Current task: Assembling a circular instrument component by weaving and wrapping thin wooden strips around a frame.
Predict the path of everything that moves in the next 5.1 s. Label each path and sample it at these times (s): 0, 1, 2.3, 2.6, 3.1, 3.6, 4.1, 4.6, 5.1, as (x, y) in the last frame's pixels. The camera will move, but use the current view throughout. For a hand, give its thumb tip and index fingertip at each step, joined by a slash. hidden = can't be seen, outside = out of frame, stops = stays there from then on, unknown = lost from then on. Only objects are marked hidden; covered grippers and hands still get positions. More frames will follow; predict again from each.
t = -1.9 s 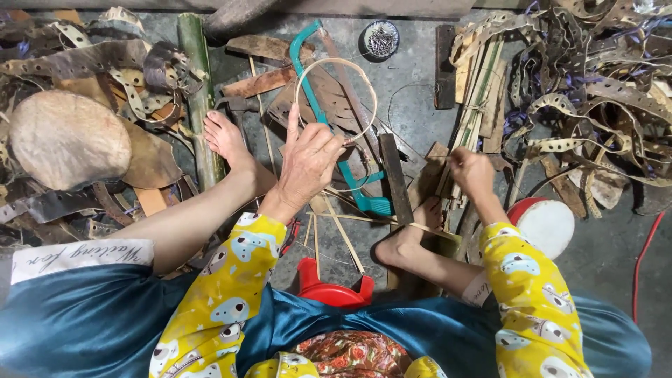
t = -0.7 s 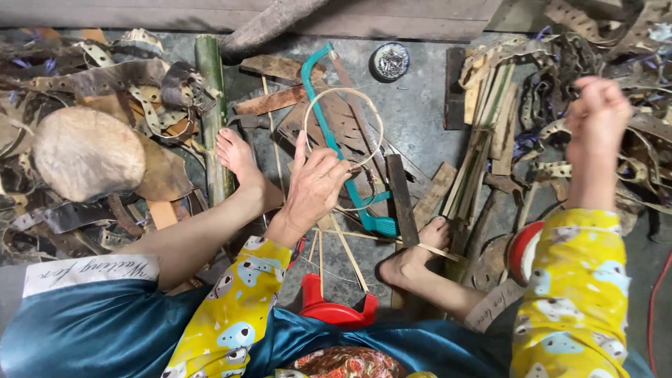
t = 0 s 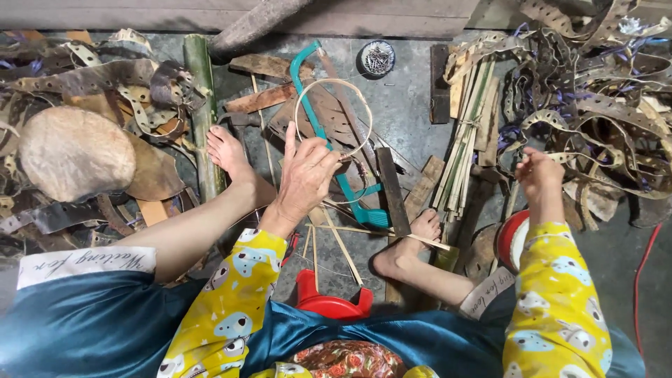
bamboo hoop with leather flap: (334, 120) (330, 119) (298, 101) (268, 98) (336, 118) (353, 129) (370, 138) (369, 147) (371, 163)
thin binding wire: (452, 155) (419, 153) (368, 149) (345, 171) (379, 168) (388, 168) (388, 177) (385, 182) (385, 183)
left hand: (335, 163)/(336, 156) (341, 159)/(335, 154) (313, 139)/(310, 135) (285, 138)/(283, 136) (341, 163)/(340, 160) (358, 173)/(360, 165) (374, 182)/(373, 171) (381, 188)/(375, 178) (375, 183)/(380, 184)
right hand: (536, 151)/(530, 145) (473, 144)/(474, 137) (418, 169)/(405, 141) (401, 204)/(382, 192) (407, 195)/(394, 182) (413, 183)/(398, 171) (395, 196)/(392, 155) (378, 205)/(376, 193) (381, 211)/(385, 171)

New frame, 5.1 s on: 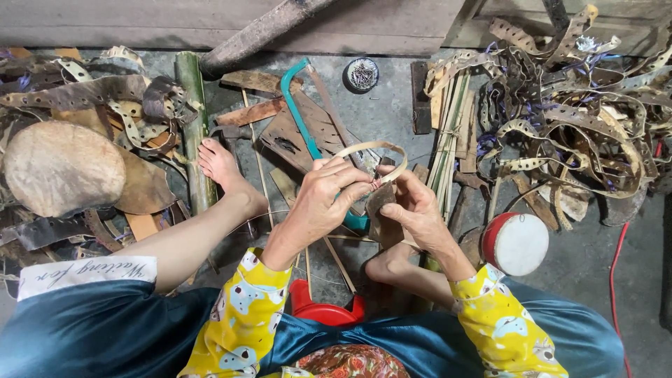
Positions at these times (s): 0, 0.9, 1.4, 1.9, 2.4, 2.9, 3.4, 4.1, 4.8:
bamboo hoop with leather flap: (366, 166) (367, 158) (366, 159) (366, 159) (368, 161) (368, 161) (368, 150) (364, 167) (371, 157)
left hand: (372, 183)/(377, 185) (380, 191)/(380, 186) (386, 198)/(377, 194) (386, 198)/(378, 195) (386, 199)/(377, 197) (378, 188)/(381, 187) (392, 197)/(376, 190) (383, 192)/(381, 179) (384, 193)/(390, 175)
right hand: (376, 212)/(379, 174) (384, 207)/(383, 192) (377, 213)/(376, 192) (379, 211)/(378, 191) (381, 214)/(381, 184) (383, 212)/(381, 190) (389, 202)/(385, 184) (383, 204)/(398, 188) (383, 197)/(404, 210)

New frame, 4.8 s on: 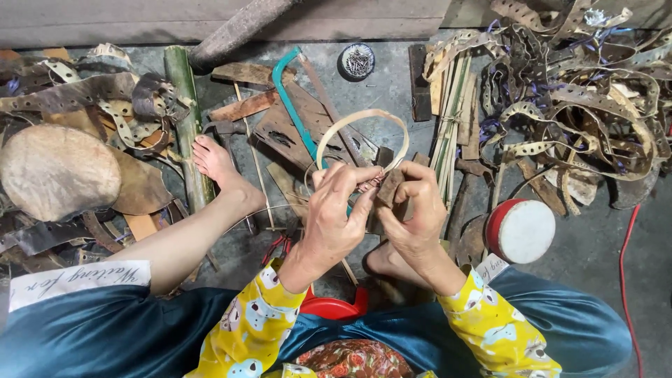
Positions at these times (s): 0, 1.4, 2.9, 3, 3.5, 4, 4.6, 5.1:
bamboo hoop with leather flap: (362, 150) (347, 144) (351, 141) (350, 143) (353, 152) (365, 161) (365, 152) (342, 127)
thin binding wire: (376, 183) (375, 189) (374, 191) (375, 191) (374, 192) (374, 192) (381, 195) (368, 154)
left hand: (377, 187)/(382, 168) (380, 188)/(376, 177) (377, 195)/(372, 177) (376, 196)/(373, 177) (377, 200)/(375, 185) (378, 202)/(372, 179) (388, 202)/(389, 182) (358, 166)/(362, 153)
right hand: (378, 191)/(399, 203) (382, 205)/(399, 196) (380, 198)/(386, 203) (381, 199)/(389, 203) (383, 194)/(395, 201) (384, 194)/(397, 204) (389, 192)/(401, 197) (363, 165)/(374, 156)

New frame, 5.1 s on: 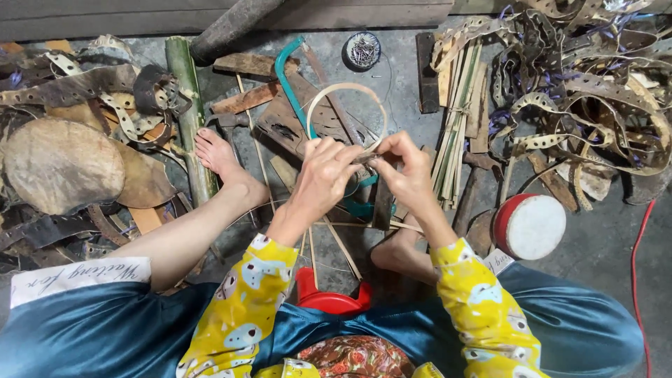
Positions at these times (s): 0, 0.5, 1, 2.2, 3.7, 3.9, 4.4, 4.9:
bamboo hoop with leather flap: (346, 122) (335, 128) (335, 129) (334, 131) (331, 140) (333, 140) (343, 144) (331, 142)
thin binding wire: (373, 150) (372, 145) (370, 146) (369, 149) (361, 146) (361, 148) (362, 157) (349, 156)
left hand: (362, 162)/(367, 149) (351, 164)/(350, 152) (353, 168)/(350, 157) (348, 171)/(349, 158) (349, 174)/(347, 169) (350, 175)/(349, 169) (356, 181)/(355, 172) (348, 178)/(348, 169)
right hand: (368, 162)/(379, 152) (359, 159)/(366, 155) (359, 162)/(366, 159) (356, 168)/(359, 167) (346, 155)/(337, 150) (352, 143)/(341, 120) (370, 147)/(362, 139) (335, 161)/(327, 153)

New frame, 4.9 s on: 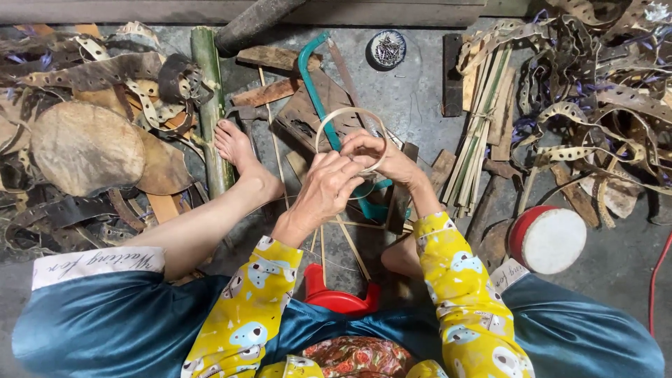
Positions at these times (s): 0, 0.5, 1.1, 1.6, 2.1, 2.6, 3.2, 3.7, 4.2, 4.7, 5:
bamboo hoop with leather flap: (352, 141) (348, 135) (352, 140) (347, 135) (347, 138) (349, 139) (338, 132) (342, 133) (335, 127) (326, 125) (343, 134)
thin binding wire: (368, 155) (367, 158) (368, 154) (368, 155) (373, 161) (393, 160) (400, 171) (404, 177) (386, 177) (394, 147) (398, 149)
left hand: (367, 178)/(367, 170) (363, 177)/(363, 170) (363, 179)/(359, 178) (363, 177)/(360, 173) (363, 177)/(359, 175) (364, 179)/(362, 176) (353, 172)/(359, 165) (359, 172)/(362, 166) (356, 165)/(357, 162) (344, 164)/(352, 158) (352, 176)/(366, 171)
right hand: (353, 160)/(345, 151) (355, 161)/(354, 157) (363, 152)/(370, 139) (363, 137)/(360, 132) (375, 108)/(367, 101) (456, 133)/(444, 129) (505, 154)/(483, 155) (506, 188)/(469, 194) (474, 195)/(436, 209) (456, 128)/(440, 124) (432, 116)/(426, 113)

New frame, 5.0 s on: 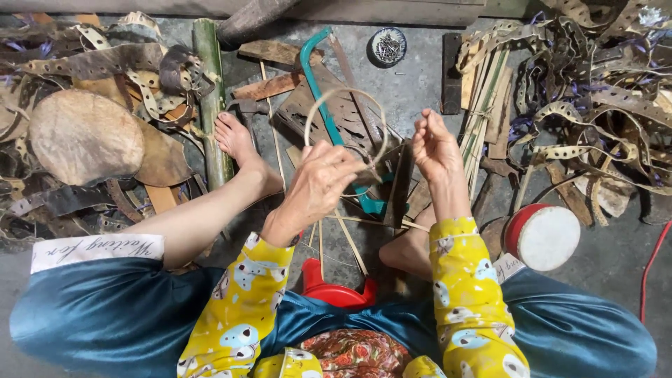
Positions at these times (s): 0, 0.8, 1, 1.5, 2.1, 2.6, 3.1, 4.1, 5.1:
bamboo hoop with leather flap: (345, 130) (372, 142) (356, 131) (354, 131) (345, 125) (326, 114) (329, 104) (339, 115) (355, 117)
thin binding wire: (399, 147) (400, 157) (419, 147) (384, 163) (379, 164) (350, 174) (397, 155) (380, 145) (383, 149)
left hand: (354, 173)/(368, 168) (369, 187)/(381, 176) (362, 177)/(372, 165) (363, 172)/(371, 161) (362, 161)/(367, 149) (350, 147)/(353, 134) (344, 155)/(352, 144) (353, 160)/(362, 149) (370, 160)/(375, 155)
right hand: (434, 114)/(428, 111) (406, 141)/(400, 145) (445, 119)/(435, 116) (393, 184)/(385, 166) (388, 167)/(383, 167) (354, 203)/(352, 183) (426, 167)/(423, 167) (394, 149)/(395, 146) (399, 144)/(383, 132)

